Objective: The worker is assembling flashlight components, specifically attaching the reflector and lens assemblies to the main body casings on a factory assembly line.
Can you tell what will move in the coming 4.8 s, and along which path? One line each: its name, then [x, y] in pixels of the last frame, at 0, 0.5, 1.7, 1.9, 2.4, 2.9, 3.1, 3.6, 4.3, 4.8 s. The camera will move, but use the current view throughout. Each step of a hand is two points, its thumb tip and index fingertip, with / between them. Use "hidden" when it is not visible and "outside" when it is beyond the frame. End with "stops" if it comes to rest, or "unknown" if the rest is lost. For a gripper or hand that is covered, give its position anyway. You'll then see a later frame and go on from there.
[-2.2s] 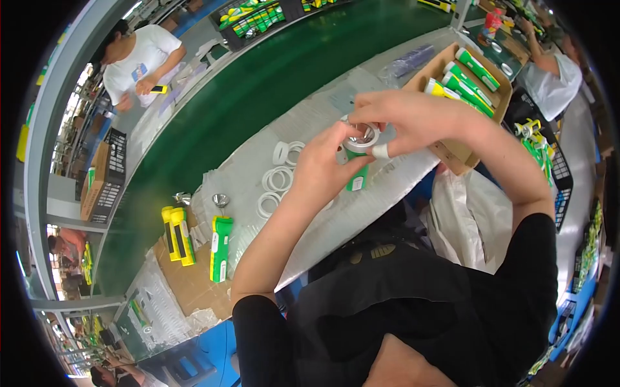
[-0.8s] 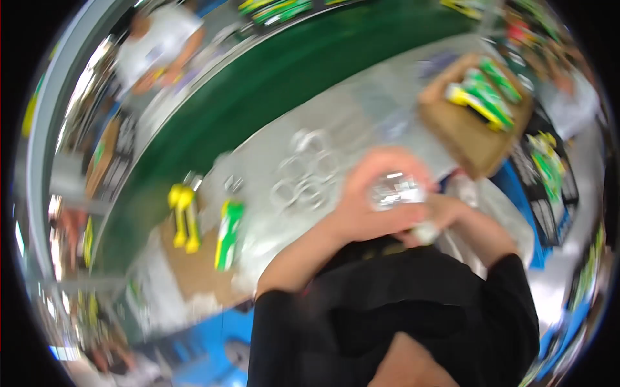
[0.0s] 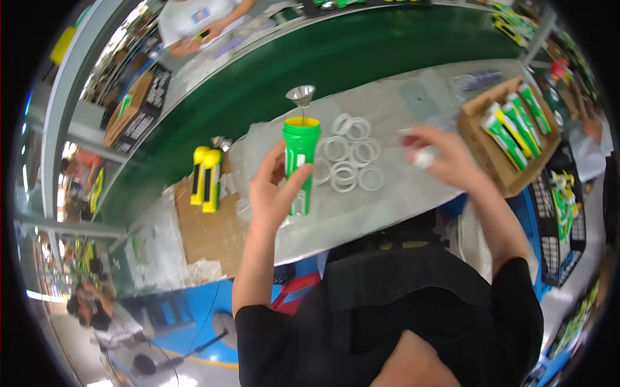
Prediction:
green and yellow flashlight: [300, 164] [441, 210] [461, 181] [448, 184] [423, 147] [421, 147] [426, 148] [439, 160] [437, 168] [437, 176]
white plastic ring: [341, 124] [341, 124] [341, 124] [341, 124] [365, 123] [396, 122] [398, 124] [434, 134] stops
left hand: [308, 167]/[289, 141] [420, 155]/[429, 148] [432, 150]/[440, 129] [424, 163]/[436, 146] [355, 125]/[360, 96] [402, 145]/[399, 127] [402, 147]/[401, 125] [432, 160]/[436, 134] [429, 158]/[436, 138] [428, 162]/[435, 144]
right hand: [409, 157]/[404, 135] [429, 222]/[405, 192] [449, 157]/[433, 146] [432, 160]/[419, 154] [414, 132]/[400, 118] [399, 137]/[395, 113] [403, 139]/[397, 113] [451, 149]/[440, 125] [436, 155]/[441, 127] [425, 152]/[438, 122]

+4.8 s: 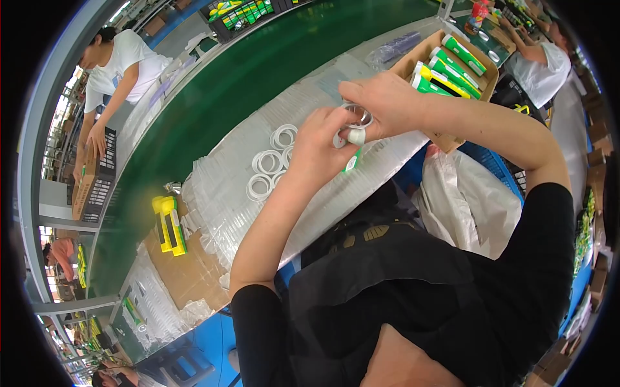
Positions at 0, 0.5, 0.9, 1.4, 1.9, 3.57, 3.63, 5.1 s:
green and yellow flashlight: [353, 153] [353, 154] [352, 151] [347, 147] [343, 143] [352, 190] [358, 186] [462, 54]
yellow and green flashlight: [174, 226] [174, 226] [174, 226] [174, 226] [174, 226] [174, 226] [174, 226] [169, 213]
white plastic ring: [354, 116] [358, 119] [353, 111] [343, 105] [337, 103] [352, 151] [363, 150] hidden
left hand: [355, 142]/[354, 123] [362, 137]/[357, 119] [363, 133]/[356, 114] [355, 129]/[346, 111] [352, 128]/[339, 106] [342, 180]/[361, 126] [351, 180]/[364, 130] [183, 219]/[162, 214]
right hand: [349, 133]/[352, 100] [349, 131]/[349, 106] [352, 126]/[351, 101] [344, 119]/[356, 91] [330, 120]/[347, 89] [360, 202]/[346, 188] [360, 210]/[349, 192] [351, 89]/[343, 81]

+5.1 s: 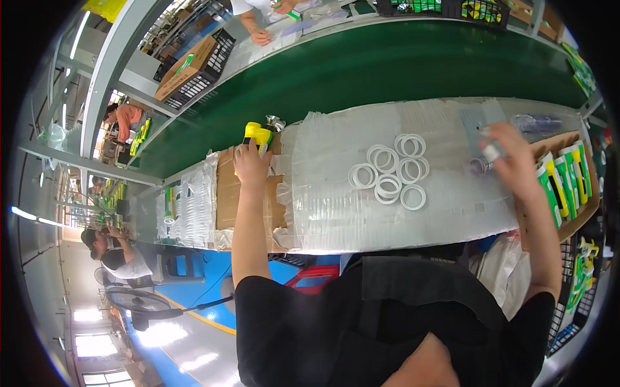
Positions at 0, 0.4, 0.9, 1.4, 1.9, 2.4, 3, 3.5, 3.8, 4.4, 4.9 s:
yellow and green flashlight: [262, 143] [369, 165] [456, 246] [477, 240] [483, 248] [465, 255] [470, 214] [469, 192] [471, 196] [473, 208] [472, 207]
white plastic ring: hidden hidden hidden hidden hidden hidden hidden [453, 142] [458, 168] [485, 184] [489, 187]
left hand: [270, 154]/[252, 138] [367, 163]/[353, 130] [455, 172]/[469, 184] [480, 194]/[483, 171] [479, 201]/[490, 178] [453, 238]/[472, 221] [433, 153]/[425, 122] [446, 155]/[445, 142] [447, 187]/[456, 170] [471, 206]/[485, 181] [480, 207]/[488, 185]
right hand: [491, 146]/[488, 134] [377, 167]/[384, 139] [444, 236]/[442, 211] [486, 212]/[476, 198] [492, 227]/[479, 208] [455, 245]/[454, 226] [468, 206]/[468, 179] [455, 183]/[457, 160] [450, 189]/[453, 161] [489, 206]/[495, 172] [501, 202]/[500, 177]

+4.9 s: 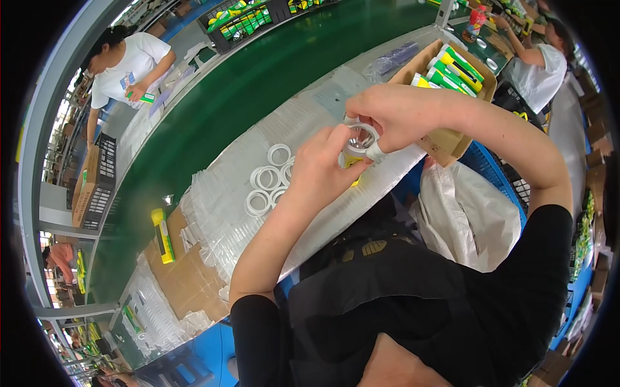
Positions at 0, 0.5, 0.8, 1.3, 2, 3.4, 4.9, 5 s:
yellow and green flashlight: [356, 164] [353, 160] [356, 162] [356, 163] [348, 154] [456, 72] stops
yellow and green flashlight: [163, 236] [163, 236] [163, 236] [163, 236] [163, 236] [159, 222] [382, 187] [389, 184]
white plastic ring: [360, 137] [356, 123] [362, 125] [360, 125] [344, 126] hidden [435, 58] [435, 58]
left hand: [366, 159]/[356, 137] [366, 148]/[352, 131] [369, 148]/[355, 131] [368, 146]/[354, 129] [358, 144]/[337, 132] [168, 209]/[152, 201] [368, 154]/[358, 131] [360, 140]/[345, 118]
right hand: [380, 142]/[365, 123] [353, 141]/[368, 113] [366, 142]/[363, 116] [359, 136]/[372, 109] [344, 164]/[347, 124] [324, 144]/[317, 130] [371, 164]/[362, 151] [380, 158]/[368, 149]

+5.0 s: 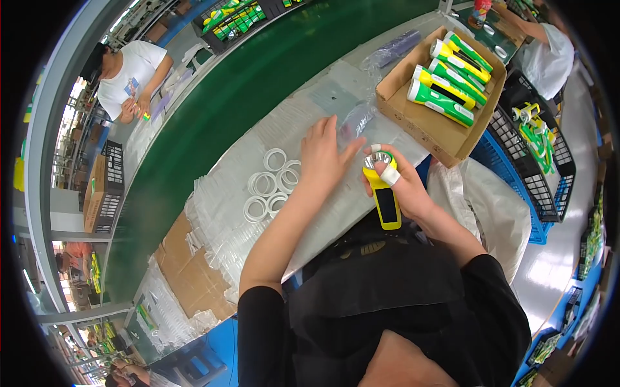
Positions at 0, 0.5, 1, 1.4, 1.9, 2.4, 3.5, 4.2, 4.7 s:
yellow and green flashlight: [385, 193] [387, 189] [360, 208] [335, 159] [342, 158] [342, 160] [354, 164] [351, 164] [355, 158]
white plastic ring: [275, 160] [275, 160] [275, 160] [290, 149] [316, 132] [318, 141] [359, 125] [361, 129] [355, 123]
left hand: [357, 141]/[341, 119] [359, 155]/[357, 127] [343, 186]/[354, 162] [285, 146]/[263, 144] [313, 152]/[303, 135] [324, 168]/[319, 142] [367, 154]/[355, 130] [368, 152]/[355, 130] [363, 149]/[351, 129]
right hand: [375, 163]/[365, 152] [377, 163]/[365, 153] [345, 184]/[335, 177] [327, 148]/[319, 127] [320, 155]/[315, 127] [332, 148]/[326, 117] [367, 146]/[368, 116] [358, 155]/[362, 113] [356, 140]/[374, 111]

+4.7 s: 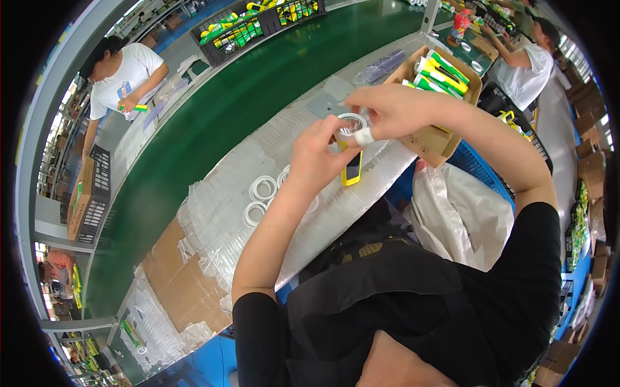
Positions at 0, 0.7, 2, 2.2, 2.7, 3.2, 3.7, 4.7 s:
green and yellow flashlight: [424, 111] [424, 111] [423, 127] [431, 103] [310, 55] [268, 74] [277, 64] [277, 64]
green and yellow flashlight: [449, 68] [449, 68] [449, 68] [449, 68] [449, 68] [449, 68] [449, 68] [407, 53]
yellow and green flashlight: [442, 77] [442, 77] [442, 77] [442, 77] [442, 77] [442, 77] [442, 77] [369, 55]
yellow and green flashlight: [352, 158] [410, 197] [442, 97] [451, 77] [394, 33] [334, 4] stops
yellow and green flashlight: [426, 96] [426, 96] [434, 112] [441, 91] [298, 33] [299, 45] stops
green and yellow flashlight: [437, 87] [437, 87] [437, 87] [437, 87] [437, 87] [431, 85] [436, 81] [348, 40]
white plastic ring: [401, 100] [401, 100] hidden hidden [314, 75] [271, 87] [281, 73] [281, 73]
white plastic ring: [351, 127] [377, 186] hidden hidden hidden [349, 1] stops
left hand: [360, 148]/[350, 128] [386, 177]/[372, 156] [410, 129]/[420, 106] [415, 112]/[425, 85] [314, 52]/[297, 50] [266, 74]/[254, 79] [358, 81]/[356, 57] [350, 63]/[338, 29]
right hand: [355, 139]/[369, 115] [377, 242]/[364, 231] [438, 140]/[432, 116] [446, 118]/[438, 94] [363, 35]/[351, 12] [443, 101]/[437, 69] [435, 110]/[427, 81] [426, 33]/[402, 34]

